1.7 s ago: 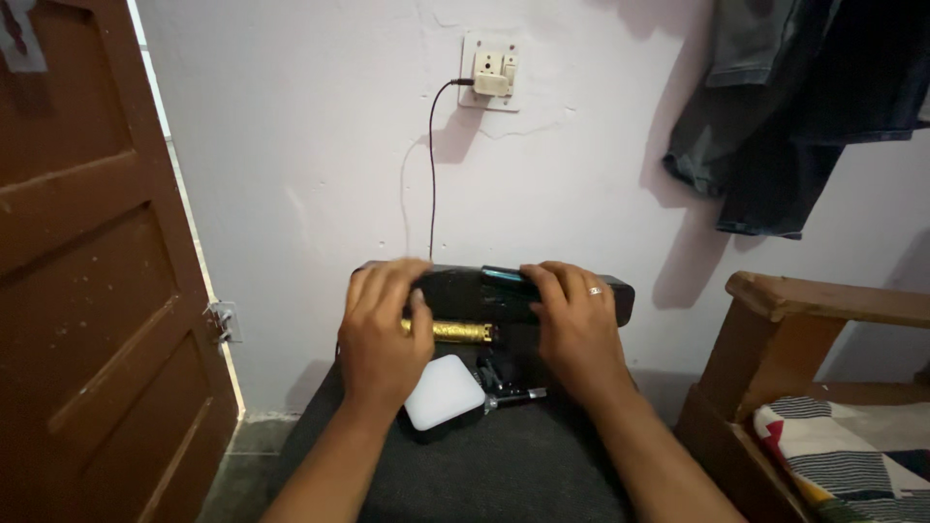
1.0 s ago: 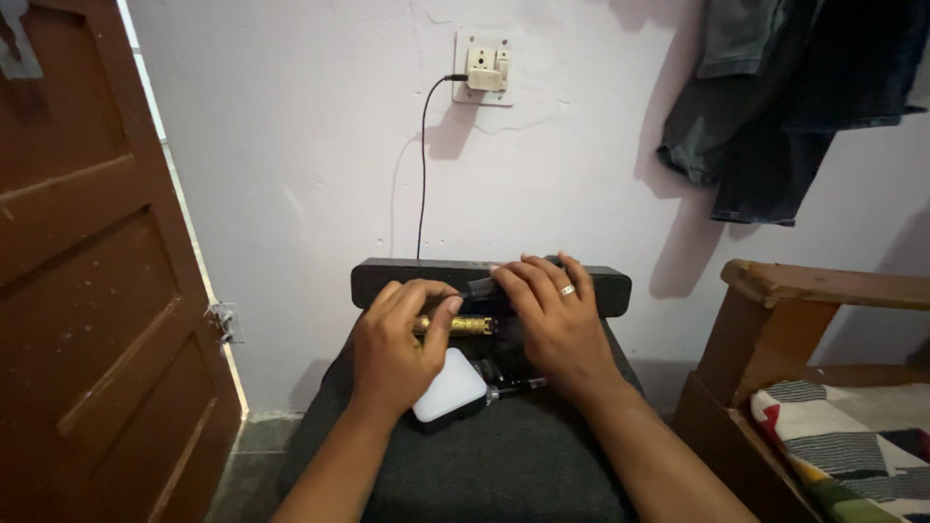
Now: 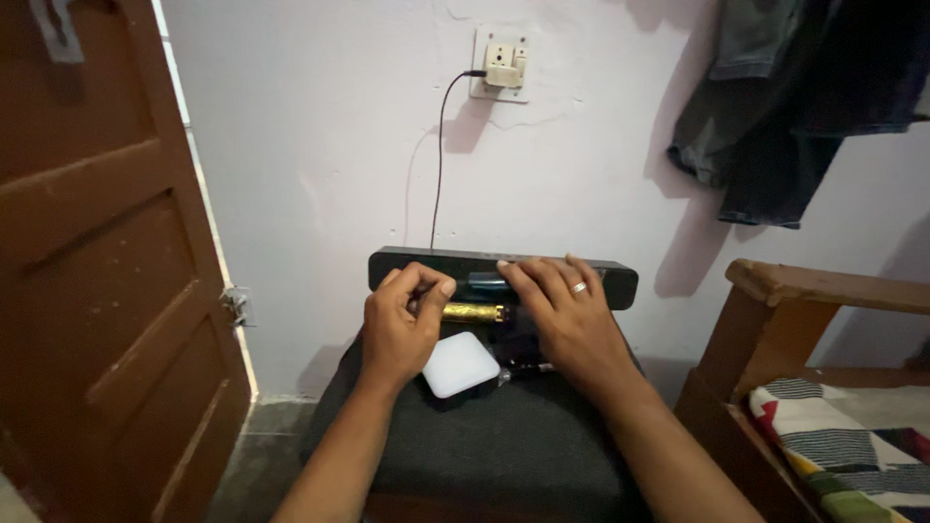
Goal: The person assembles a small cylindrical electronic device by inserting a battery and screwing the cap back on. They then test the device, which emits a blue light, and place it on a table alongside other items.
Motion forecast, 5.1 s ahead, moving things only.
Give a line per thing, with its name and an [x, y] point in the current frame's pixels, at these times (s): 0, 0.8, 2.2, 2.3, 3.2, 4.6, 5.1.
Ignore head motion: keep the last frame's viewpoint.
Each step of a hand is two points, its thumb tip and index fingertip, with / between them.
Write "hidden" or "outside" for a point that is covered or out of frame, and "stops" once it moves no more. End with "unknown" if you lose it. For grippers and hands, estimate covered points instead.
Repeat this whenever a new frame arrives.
black hair trimmer with blue stripe: [520, 283] [524, 309] [536, 305] [534, 303] [531, 308] [588, 298] [582, 378]
left hand: [450, 282]/[446, 289] [461, 296]/[447, 326] [470, 300]/[464, 304] [467, 296]/[463, 295] [477, 307]/[477, 300] [433, 292]/[428, 294] [430, 292]/[427, 299]
right hand: [540, 301]/[504, 258] [502, 325]/[521, 295] [511, 326]/[518, 282] [511, 322]/[515, 281] [513, 323]/[530, 294] [566, 303]/[593, 290] [549, 340]/[596, 346]

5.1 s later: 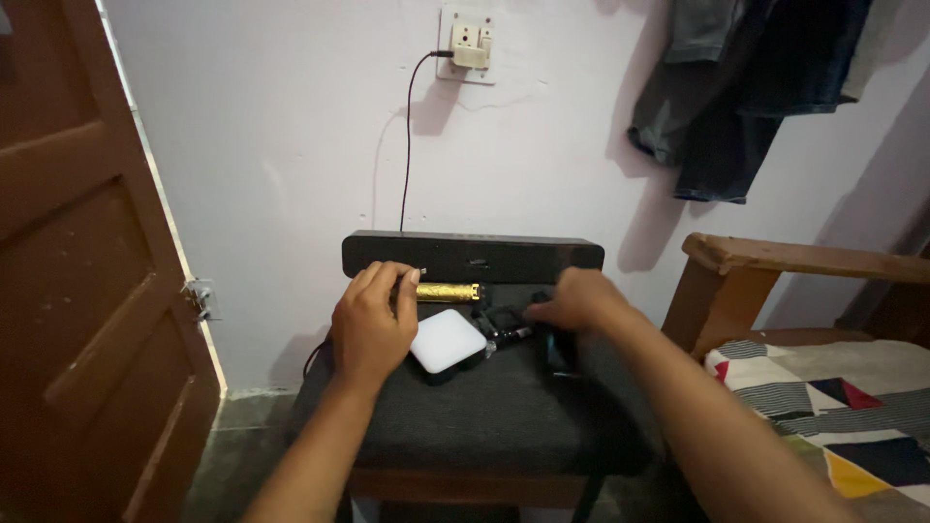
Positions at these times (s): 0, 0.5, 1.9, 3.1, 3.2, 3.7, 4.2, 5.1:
black hair trimmer with blue stripe: [559, 346] [536, 349] stops
gold cylindrical trimmer: [442, 292] [442, 292] [446, 261] [466, 271] [464, 271] [469, 263] stops
black charging cable: [407, 182] [404, 176] [389, 172] [397, 174] [399, 173] [403, 175] stops
left hand: [414, 272]/[410, 280] [382, 257]/[384, 261] [403, 271]/[403, 253] [434, 283]/[428, 273] [432, 286]/[426, 276] [435, 289]/[431, 276] [424, 279]/[418, 278] [419, 285]/[414, 289]
right hand: [526, 314]/[569, 317] [490, 285]/[527, 278] [445, 265]/[430, 256] [457, 285]/[442, 260] [459, 281]/[444, 254] [465, 279]/[446, 254] [461, 272]/[443, 245] [465, 266]/[442, 245]

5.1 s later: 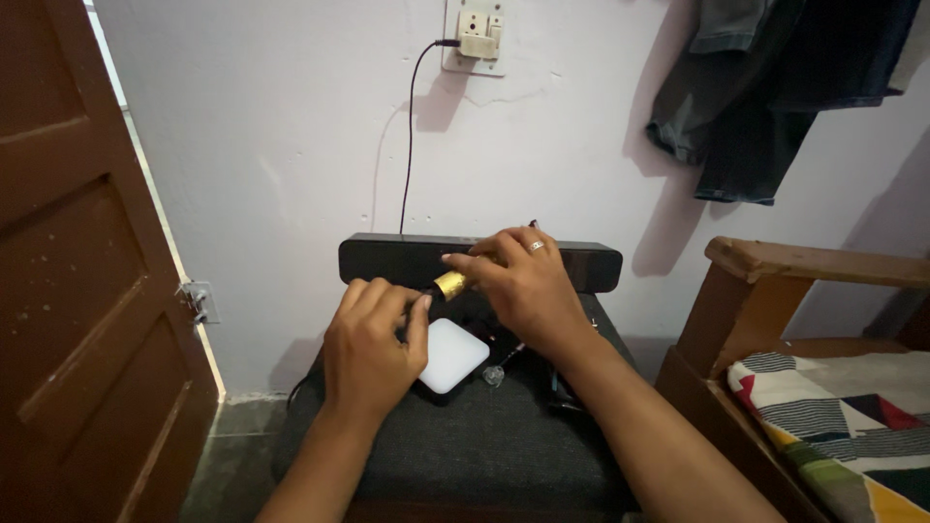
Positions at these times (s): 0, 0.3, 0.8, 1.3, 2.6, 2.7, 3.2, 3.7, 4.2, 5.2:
gold cylindrical trimmer: [474, 270] [472, 275] [473, 274] [471, 274] [458, 278] [458, 275] [481, 255] [478, 257] [473, 262] [426, 302]
left hand: [423, 302]/[417, 306] [416, 293]/[408, 301] [422, 293]/[417, 302] [427, 299]/[418, 309] [411, 293]/[402, 303] [410, 289]/[402, 298] [422, 294]/[401, 263] [400, 298]/[404, 268] [382, 291]/[388, 263] [358, 279]/[355, 260]
right hand: [474, 280]/[449, 257] [468, 285]/[445, 262] [461, 289]/[454, 262] [473, 288]/[453, 261] [466, 277]/[434, 261] [464, 275]/[440, 254] [470, 270]/[470, 238] [485, 271]/[475, 238] [480, 275]/[471, 242] [435, 319]/[416, 290]

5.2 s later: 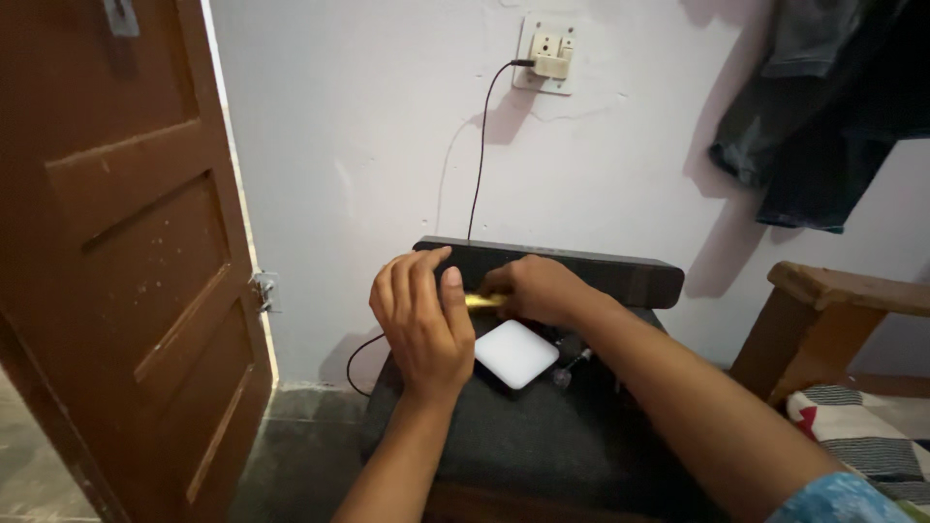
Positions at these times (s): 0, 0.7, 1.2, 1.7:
black hair trimmer with blue stripe: hidden [613, 340] [667, 363] [669, 372]
gold cylindrical trimmer: [491, 301] [516, 297] stops
left hand: [452, 271]/[446, 254] [488, 286]/[479, 272] [603, 367]/[590, 356] [604, 309]/[571, 283]
right hand: [499, 317]/[482, 289] [599, 345]/[634, 299] [668, 337]/[646, 347] [665, 343]/[646, 352]

